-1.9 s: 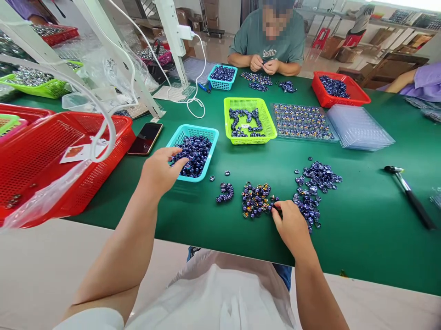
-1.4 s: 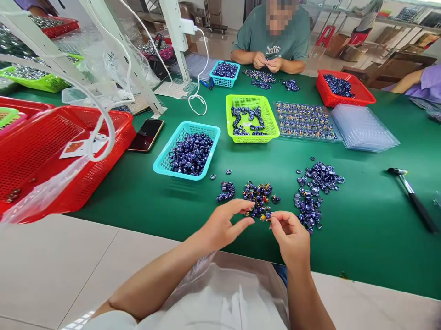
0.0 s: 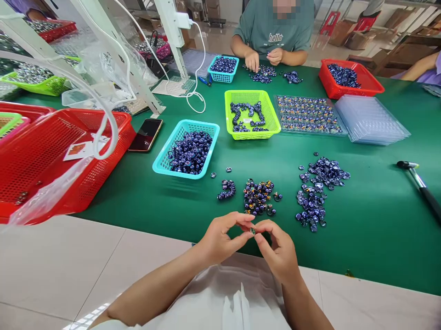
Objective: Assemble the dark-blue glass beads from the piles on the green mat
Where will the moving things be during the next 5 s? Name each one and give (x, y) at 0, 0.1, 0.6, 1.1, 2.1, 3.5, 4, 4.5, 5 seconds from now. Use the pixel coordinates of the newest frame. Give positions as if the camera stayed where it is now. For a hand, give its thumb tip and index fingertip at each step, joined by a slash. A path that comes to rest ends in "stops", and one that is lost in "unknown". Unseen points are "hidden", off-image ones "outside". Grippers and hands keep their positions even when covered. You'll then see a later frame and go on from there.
dark-blue and gold bead assembly: (253, 231) (254, 234) (261, 233) (256, 233) (257, 227) (246, 222) (249, 223) (251, 224) (253, 225)
dark-blue bead cap: hidden hidden hidden (217, 197) (229, 207) (242, 219) (246, 222) hidden hidden
left hand: (252, 234)/(256, 219) (251, 238)/(260, 228) (221, 202)/(225, 191) (218, 201)/(223, 191) (230, 211)/(239, 202) (244, 226)/(246, 215) (251, 230)/(254, 220) (252, 228)/(256, 219) (255, 229)/(258, 221)
right hand: (259, 234)/(256, 234) (258, 234)/(254, 236) (265, 232)/(266, 237) (261, 232)/(260, 237) (262, 227)/(260, 231) (251, 222)/(249, 227) (252, 222)/(253, 226) stops

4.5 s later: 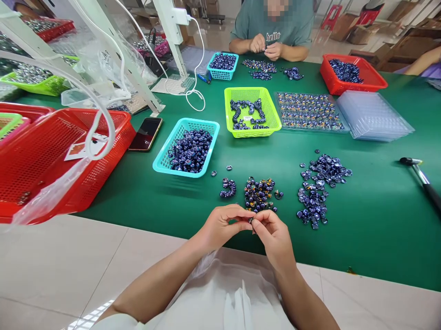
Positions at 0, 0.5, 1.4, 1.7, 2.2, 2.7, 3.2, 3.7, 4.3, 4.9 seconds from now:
left hand: (253, 226)/(256, 217) (255, 226)/(259, 219) (255, 221)/(256, 219) (257, 220)/(261, 217) (256, 220)/(259, 220) (255, 212)/(257, 210) (258, 215)/(259, 212) (258, 220)/(260, 218) (255, 223)/(262, 219) (255, 222)/(261, 218)
right hand: (254, 219)/(255, 225) (254, 218)/(257, 224) (261, 231)/(258, 228) (262, 227)/(258, 223) (261, 222)/(262, 222) (252, 225)/(252, 222) (262, 231)/(258, 227) stops

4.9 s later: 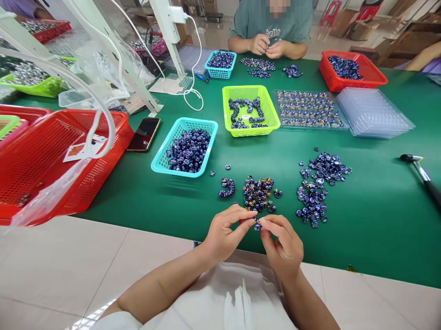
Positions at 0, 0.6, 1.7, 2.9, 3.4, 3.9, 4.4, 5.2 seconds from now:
dark-blue and gold bead assembly: (258, 225) (256, 225) (254, 228) (249, 213) (251, 213) (250, 214) (244, 210) (251, 218)
dark-blue bead cap: hidden hidden hidden (285, 215) (256, 213) stops
left hand: (254, 221)/(259, 217) (253, 223)/(259, 219) (254, 226)/(257, 224) (251, 210)/(251, 209) (253, 211)/(252, 208) (250, 209)/(250, 206) (246, 206)/(245, 204) (252, 215)/(253, 211)
right hand: (264, 228)/(259, 224) (263, 228)/(257, 224) (259, 226)/(255, 226) (287, 217)/(288, 218) (261, 220)/(256, 212) (260, 222)/(257, 221) (258, 223)/(254, 216) (256, 219)/(256, 214)

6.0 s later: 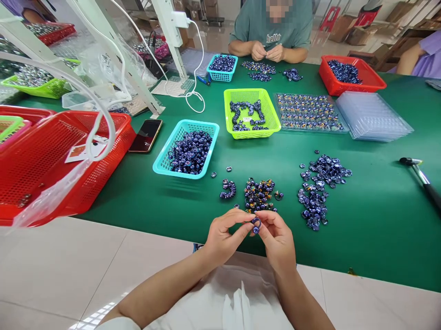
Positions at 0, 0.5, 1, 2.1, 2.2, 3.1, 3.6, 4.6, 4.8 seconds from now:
dark-blue and gold bead assembly: (256, 226) (255, 231) (254, 229) (252, 228) (251, 229) (217, 189) hidden hidden hidden
left hand: (253, 225)/(259, 221) (253, 227)/(255, 225) (255, 221)/(254, 220) (258, 237)/(261, 220) (256, 238)/(260, 222) (214, 190)/(213, 189) (205, 161)/(205, 148) (258, 226)/(263, 219) (256, 226)/(261, 220)
right hand: (256, 223)/(255, 216) (257, 227)/(252, 219) (258, 228)/(252, 216) (255, 233)/(250, 226) (254, 234)/(249, 226) (250, 226)/(252, 203) (285, 213)/(281, 206) (267, 221)/(256, 222) (261, 229)/(257, 210)

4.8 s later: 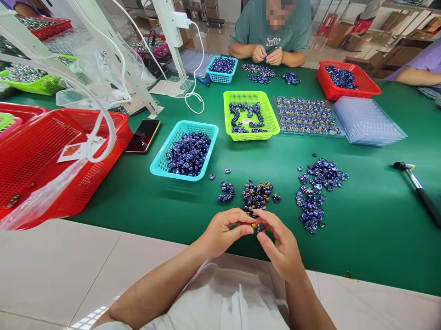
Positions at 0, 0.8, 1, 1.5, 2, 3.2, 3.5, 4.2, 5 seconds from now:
dark-blue and gold bead assembly: (256, 226) (252, 228) (250, 231) (252, 232) (256, 229) (251, 228) (251, 228) (250, 227) (246, 228)
dark-blue bead cap: hidden hidden hidden (220, 198) (233, 211) (247, 227) hidden hidden hidden
left hand: (255, 229)/(259, 223) (249, 232)/(255, 226) (248, 237)/(255, 229) (223, 201)/(223, 193) (234, 216)/(235, 207) (247, 230)/(258, 222) (249, 230)/(258, 221) (250, 229)/(255, 222) (247, 224)/(249, 222)
right hand: (260, 233)/(256, 213) (258, 231)/(255, 227) (256, 234)/(252, 233) (260, 233)/(256, 236) (261, 229)/(259, 233) (258, 228)/(256, 234) (255, 227)/(255, 233) (253, 226)/(255, 232) (253, 237)/(251, 232)

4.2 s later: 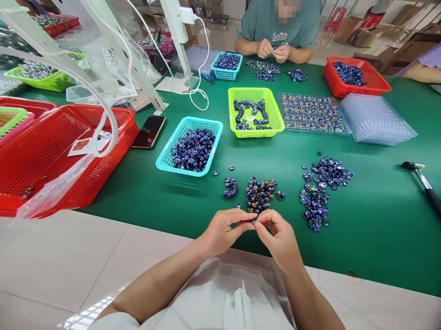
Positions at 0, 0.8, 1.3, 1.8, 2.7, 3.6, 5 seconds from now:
right hand: (257, 222)/(259, 227) (257, 233)/(255, 228) (258, 230)/(252, 224) (259, 230)/(252, 227) (263, 222)/(261, 224) (265, 230)/(260, 225) (263, 227)/(258, 228)

